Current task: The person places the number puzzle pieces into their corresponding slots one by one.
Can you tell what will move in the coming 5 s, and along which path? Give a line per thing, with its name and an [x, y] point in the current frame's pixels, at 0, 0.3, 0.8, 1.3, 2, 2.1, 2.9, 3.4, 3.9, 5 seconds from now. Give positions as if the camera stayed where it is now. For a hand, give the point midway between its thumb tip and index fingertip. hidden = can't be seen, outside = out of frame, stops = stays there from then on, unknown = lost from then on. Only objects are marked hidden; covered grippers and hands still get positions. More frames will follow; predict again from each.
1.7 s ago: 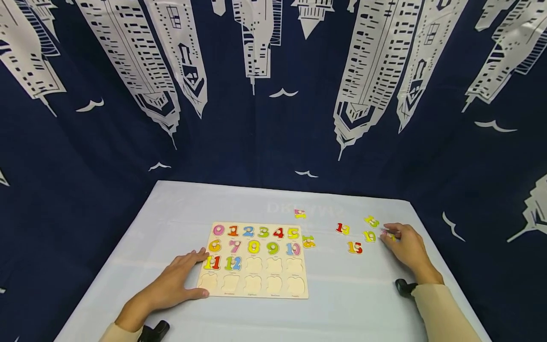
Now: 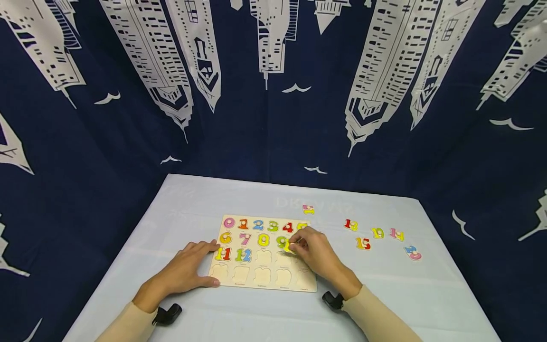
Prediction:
yellow-green number 13 piece: [288, 246] [270, 256] [262, 257] stops
pink-yellow number 14 piece: [397, 235] [397, 235] [397, 235] [397, 235] [397, 235] [397, 235] [396, 234] [393, 233] [368, 232] [289, 258]
right hand: [296, 246] [277, 256] [268, 257] [268, 257] [310, 244] [323, 240] [404, 233] [402, 232] [375, 233] [298, 259]

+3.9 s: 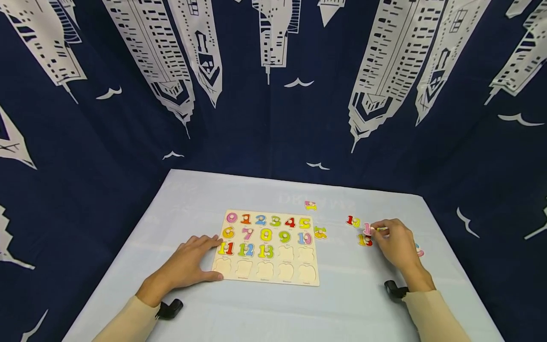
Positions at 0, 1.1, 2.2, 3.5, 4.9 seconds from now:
pink-yellow number 14 piece: [371, 229] [291, 255] [286, 253] stops
orange-red number 15 piece: [365, 240] [365, 240] [365, 240] [359, 242] [303, 255]
right hand: [378, 231] [300, 255] [305, 246] [366, 244] [313, 256]

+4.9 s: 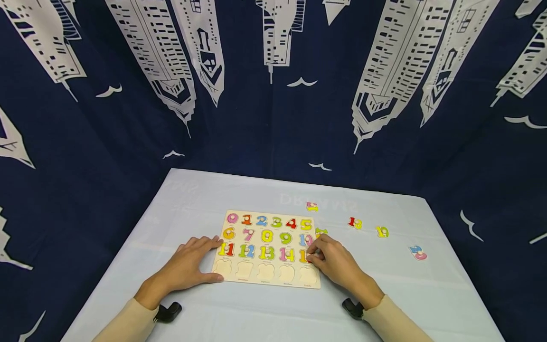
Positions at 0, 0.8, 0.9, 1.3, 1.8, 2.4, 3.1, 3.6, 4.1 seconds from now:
green-orange number 16 piece: [321, 233] [320, 233] [320, 233] [317, 232] [274, 251] [226, 267] stops
right hand: [314, 257] [327, 235] [327, 236] [324, 233] [280, 251] [231, 265] [227, 268] [246, 250] [300, 212]

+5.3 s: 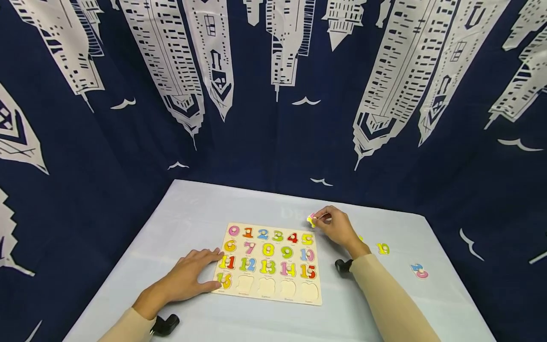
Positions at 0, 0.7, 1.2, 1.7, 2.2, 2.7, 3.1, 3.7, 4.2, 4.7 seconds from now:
yellow-pink number 17 piece: [313, 219] [288, 254] [254, 280] [245, 283] stops
red-yellow number 18 piece: [359, 239] [359, 239] [359, 239] [359, 239] [359, 239] [359, 239] [357, 239] [355, 239] [334, 243] [304, 262]
right hand: [320, 221] [293, 254] [261, 281] [252, 283] [251, 283] [293, 258] [342, 234] [361, 239] [341, 244] [311, 264]

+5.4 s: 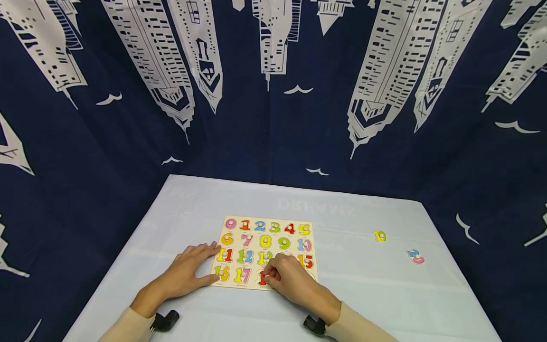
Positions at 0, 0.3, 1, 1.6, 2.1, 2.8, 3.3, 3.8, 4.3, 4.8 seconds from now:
yellow-green number 19 piece: [380, 236] [380, 236] [380, 236] [380, 235] [379, 235] [362, 237] [326, 248] [300, 265] [284, 277] [283, 277]
right hand: [272, 277] [269, 276] [306, 255] [378, 227] [384, 235] [368, 236] [332, 248] [305, 264] [291, 277] [288, 280]

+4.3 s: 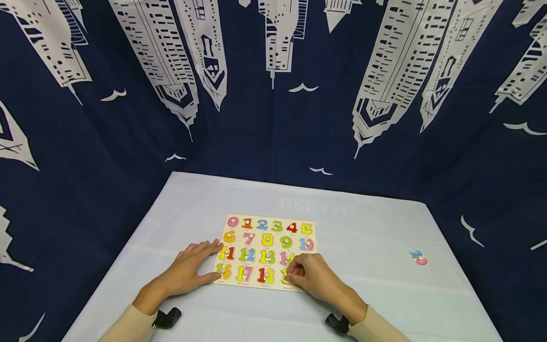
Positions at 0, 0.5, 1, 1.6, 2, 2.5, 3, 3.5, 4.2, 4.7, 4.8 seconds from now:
blue-pink number 20 piece: [419, 257] [419, 257] [419, 257] [419, 257] [419, 257] [419, 257] [419, 257] [419, 258] [417, 260] [392, 260] [385, 260]
right hand: [294, 277] [291, 280] [292, 279] [293, 279] [292, 280] [323, 264] [405, 252] [426, 257] [426, 260] [401, 261] [394, 261]

